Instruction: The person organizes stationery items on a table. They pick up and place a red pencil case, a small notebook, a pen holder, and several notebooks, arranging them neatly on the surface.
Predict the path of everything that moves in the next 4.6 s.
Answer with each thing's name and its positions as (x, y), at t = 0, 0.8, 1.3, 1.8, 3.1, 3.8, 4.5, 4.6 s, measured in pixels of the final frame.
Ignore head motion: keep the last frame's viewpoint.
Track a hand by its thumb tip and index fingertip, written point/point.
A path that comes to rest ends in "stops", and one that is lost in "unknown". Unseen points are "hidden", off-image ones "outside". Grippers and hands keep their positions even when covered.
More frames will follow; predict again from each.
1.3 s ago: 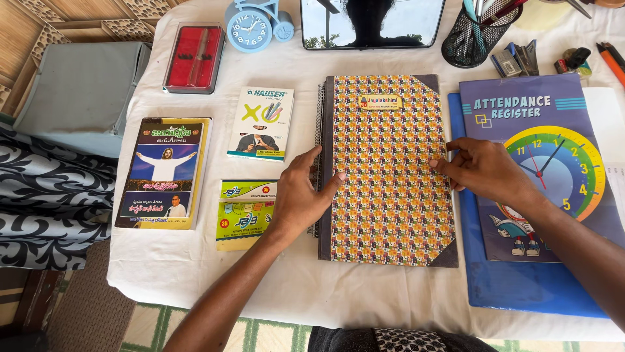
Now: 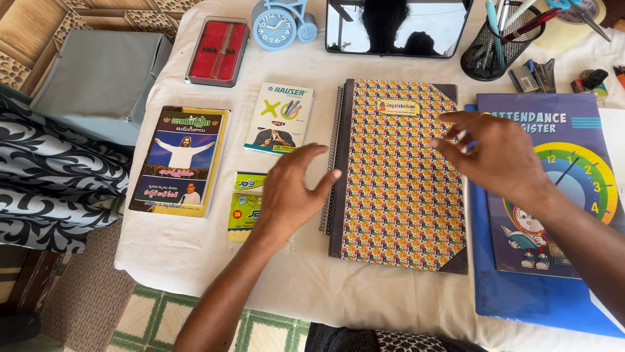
red pen case with clear lid: (218, 52) (218, 52) (218, 52) (218, 52) (184, 74) (163, 143) (156, 149) (156, 149)
left hand: (335, 172)/(321, 146) (162, 156)/(132, 146) (167, 131)/(140, 127) (185, 61)/(163, 49) (145, 71)/(161, 89) (131, 153)/(129, 160) (162, 200)/(88, 174) (180, 225)/(103, 183)
right hand: (434, 145)/(444, 122) (213, 177)/(216, 149) (217, 161)/(216, 137) (222, 53)/(233, 66) (209, 86)/(211, 78) (193, 159)/(200, 139) (203, 170)/(208, 149) (206, 170)/(210, 149)

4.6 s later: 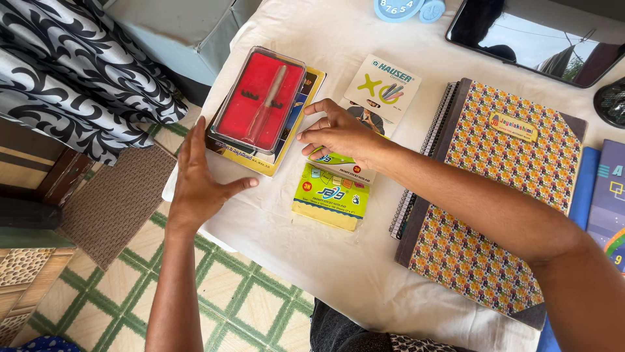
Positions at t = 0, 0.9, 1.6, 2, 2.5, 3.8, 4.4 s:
red pen case with clear lid: (259, 100) (294, 59) outside outside outside outside outside
small yellow-edged book with Jesus cover: (267, 116) (298, 78) (323, 11) outside outside (335, 1) (335, 1)
left hand: (259, 185)/(197, 119) (280, 130)/(251, 73) (306, 61)/(284, 23) (317, 33)/(297, 1) (305, 20)/outside outside outside
right hand: (301, 137)/(305, 115) (322, 118)/(320, 100) (326, 56)/(333, 40) (334, 30)/(334, 22) (345, 15)/outside outside outside

